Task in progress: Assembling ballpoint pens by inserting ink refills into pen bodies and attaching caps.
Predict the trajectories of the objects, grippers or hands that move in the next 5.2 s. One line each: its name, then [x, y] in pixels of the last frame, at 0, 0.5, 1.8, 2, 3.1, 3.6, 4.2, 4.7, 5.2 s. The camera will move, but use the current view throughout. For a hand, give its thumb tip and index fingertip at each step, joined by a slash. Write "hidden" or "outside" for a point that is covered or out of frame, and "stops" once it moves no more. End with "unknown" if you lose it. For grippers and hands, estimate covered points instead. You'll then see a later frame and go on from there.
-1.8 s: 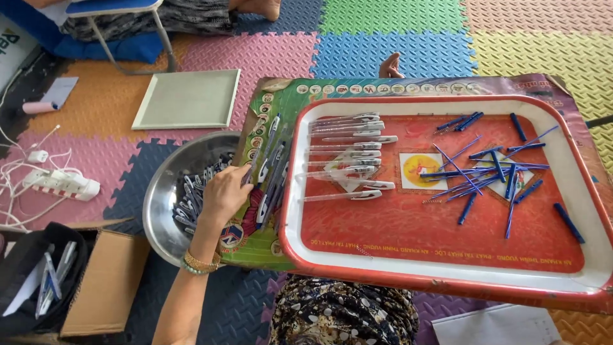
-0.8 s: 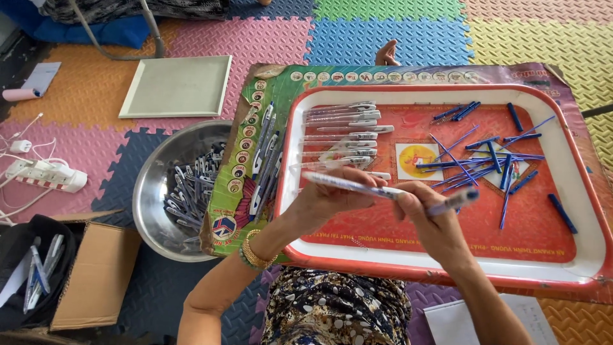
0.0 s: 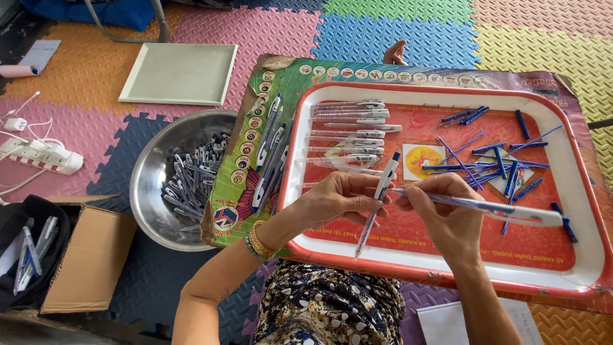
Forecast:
white and blue retractable pen: [377, 203] [377, 203] [371, 200] [372, 202] [373, 196] [356, 149] [348, 148] [363, 144] [342, 170]
white and blue retractable pen: [479, 205] [473, 200] [457, 210] [463, 199] [476, 155] [571, 114] [564, 143] [508, 130] [418, 160]
left hand: [375, 205]/[390, 182] [375, 207]/[388, 182] [373, 201]/[383, 181] [376, 203]/[386, 182] [380, 200]/[395, 184] [381, 148]/[372, 159] [361, 155]/[357, 159] [386, 151]/[377, 163] [343, 167]/[350, 165]
right hand: [404, 193]/[411, 189] [401, 188]/[410, 188] [389, 191]/[401, 191] [396, 190]/[406, 191] [430, 164]/[423, 175] [534, 123]/[527, 141] [545, 136]/[525, 151] [471, 154]/[470, 161] [427, 168]/[426, 159]

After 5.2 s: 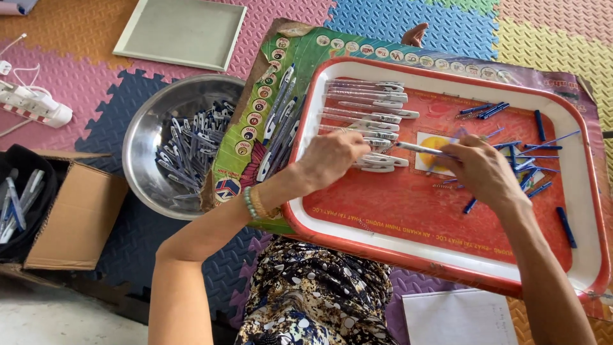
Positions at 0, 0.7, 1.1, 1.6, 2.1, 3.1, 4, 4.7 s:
white and blue retractable pen: [431, 151] [434, 156] [427, 151] [377, 149] [368, 169] [353, 152] [368, 161] [385, 164]
white and blue retractable pen: [281, 96] [283, 102] [296, 87] [419, 99] [495, 132] [487, 162] [501, 168] [496, 180]
left hand: [354, 151]/[363, 149] [278, 118]/[273, 115] [284, 115]/[283, 105] [384, 141]/[392, 128] [391, 174]/[402, 147] [375, 141]/[383, 114] [382, 170]/[394, 158] [396, 179]/[402, 150]
right hand: [440, 161]/[440, 152] [443, 170]/[443, 167] [434, 171]/[427, 158] [378, 166]/[388, 147] [530, 99]/[567, 65] [545, 118]/[533, 116] [428, 161]/[453, 152] [406, 163]/[424, 159]

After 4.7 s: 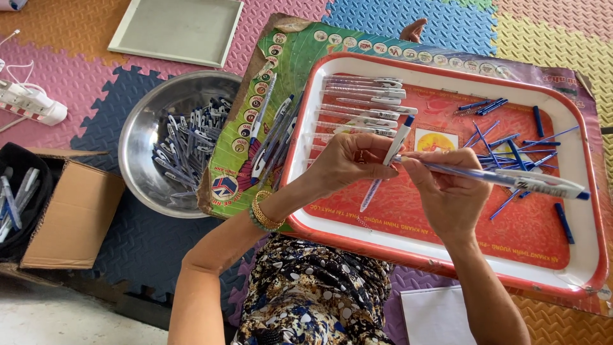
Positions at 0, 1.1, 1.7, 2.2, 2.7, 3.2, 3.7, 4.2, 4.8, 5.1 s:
white and blue retractable pen: [387, 163] [379, 186] [374, 122] [331, 190] stops
white and blue retractable pen: [496, 177] [573, 94] [507, 116] [469, 129] [474, 131] [581, 173] [542, 159] [486, 102] [504, 163] [495, 169]
white and blue retractable pen: [262, 109] [262, 109] [262, 109] [262, 109] [262, 109] [260, 118] [294, 57] [405, 163] [389, 160] [389, 163]
dark blue pen plunger: hidden [500, 125] [575, 147] [565, 138] [555, 128] [544, 118] stops
left hand: [394, 176]/[401, 146] [382, 191]/[397, 174] [380, 136]/[379, 137] [425, 139]/[428, 133] [418, 119]/[416, 127] [279, 92]/[279, 86] [304, 92]/[301, 79] [393, 154]/[401, 143] [390, 169]/[401, 148] [392, 172]/[403, 148]
right hand: [405, 160]/[423, 156] [527, 102]/[514, 120] [603, 129]/[586, 140] [462, 144]/[473, 135] [477, 144]/[482, 144] [594, 152]/[573, 160] [497, 150]/[476, 160] [441, 129]/[418, 134] [427, 151]/[426, 158] [412, 157]/[427, 153]

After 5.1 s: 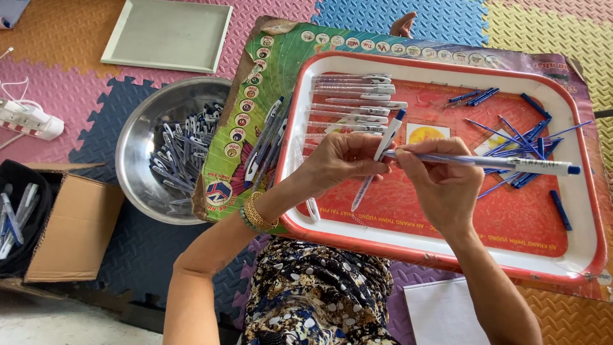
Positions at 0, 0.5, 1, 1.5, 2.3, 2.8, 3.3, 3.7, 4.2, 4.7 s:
white and blue retractable pen: [310, 199] [310, 199] [310, 199] [310, 199] [310, 199] [310, 199] [303, 193] [324, 186] [345, 149] [333, 133]
white and blue retractable pen: [484, 161] [476, 167] [524, 153] [567, 82] [589, 113] [587, 109] [372, 143] [376, 143] [441, 109] [463, 94]
white and blue retractable pen: [378, 160] [377, 162] [375, 165] [364, 175] [358, 103] [345, 116] [348, 115] [348, 115] hidden hidden
thin blue ink refill: hidden hidden hidden [440, 146] [455, 149] [455, 149] [455, 149] [455, 149] hidden hidden
dark blue pen plunger: hidden hidden hidden [489, 128] [501, 152] [509, 168] [509, 168] [509, 168] hidden hidden
left hand: [383, 169]/[392, 144] [385, 169]/[389, 147] [384, 168]/[391, 150] [371, 183]/[384, 171] [372, 120]/[367, 121] [341, 132]/[346, 125] [305, 182]/[309, 187] [324, 184]/[328, 181] [346, 150]/[348, 142] [345, 143]/[347, 125]
right hand: [402, 153]/[416, 148] [396, 155]/[409, 151] [425, 141]/[415, 143] [520, 104]/[506, 121] [571, 136]/[559, 156] [550, 125]/[550, 132] [380, 144]/[373, 138] [390, 145]/[380, 139] [446, 113]/[445, 107] [468, 104]/[474, 116]

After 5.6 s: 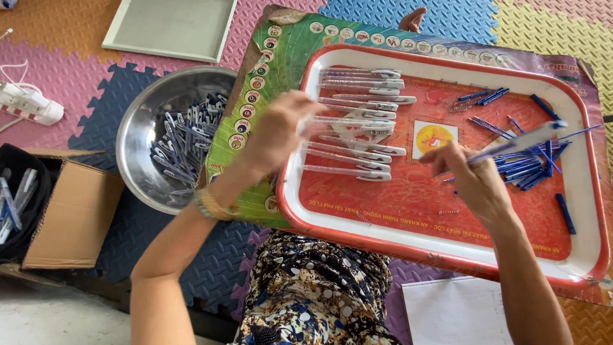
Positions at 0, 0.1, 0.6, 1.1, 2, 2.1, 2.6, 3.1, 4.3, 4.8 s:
white and blue retractable pen: [503, 147] [476, 142] [497, 147] [493, 167] [486, 162] [476, 177] [520, 114] [594, 138] [543, 72] [552, 72]
white and blue retractable pen: hidden [271, 123] [273, 121] [330, 128] [380, 155] [377, 158] [378, 168] [374, 163] [372, 105] [381, 123]
thin blue ink refill: hidden hidden hidden hidden hidden hidden hidden [447, 148] hidden [470, 116]
dark blue pen plunger: hidden hidden hidden hidden hidden hidden [427, 128] [571, 141] [441, 123] [441, 123]
left hand: [315, 129]/[320, 114] [275, 108]/[272, 96] [278, 128]/[276, 111] [331, 137]/[340, 117] [384, 164]/[394, 140] [385, 165]/[392, 141] [388, 170]/[405, 156] [377, 163]/[393, 153] [392, 117]/[382, 116] [433, 131]/[430, 121]
right hand: [448, 145]/[430, 170] [427, 141]/[415, 161] [440, 138]/[423, 161] [407, 163]/[412, 153] [398, 150]/[409, 145] [391, 151]/[401, 149] [443, 123]/[426, 125] outside/[579, 133] [549, 84]/[548, 87] [512, 100]/[504, 97]

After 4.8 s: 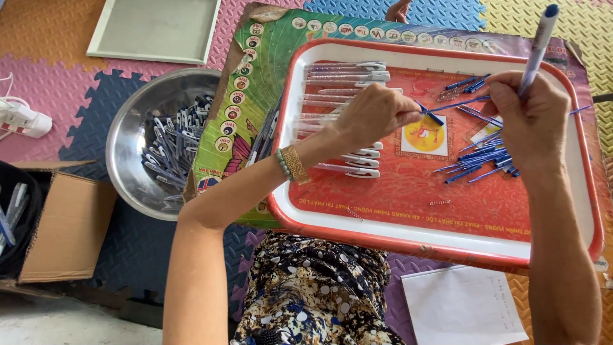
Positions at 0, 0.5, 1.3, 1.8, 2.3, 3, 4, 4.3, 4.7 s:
white and blue retractable pen: [536, 56] [521, 61] [476, 111] [536, 140] [567, 174] [546, 156] [520, 153] [499, 164] [480, 157]
white and blue retractable pen: [369, 117] [341, 149] [340, 151] [339, 152] [339, 152] [339, 152] hidden hidden hidden
white and blue retractable pen: hidden hidden hidden [257, 152] [257, 152] [258, 119] [378, 162] stops
thin blue ink refill: [458, 104] [489, 74] [493, 78] stops
left hand: [421, 122]/[418, 112] [378, 175]/[377, 184] [413, 129]/[408, 143] [446, 188]/[479, 163] [274, 130]/[269, 108] [269, 114]/[258, 111] [378, 174]/[388, 143] [374, 167]/[387, 148] [374, 170]/[393, 146]
right hand: [498, 86]/[490, 83] [518, 76]/[516, 81] [483, 132]/[494, 129] [520, 145]/[534, 155] [576, 150]/[540, 169] [509, 160]/[477, 169] [506, 152]/[453, 140] [423, 155]/[428, 151] [409, 154]/[421, 150]

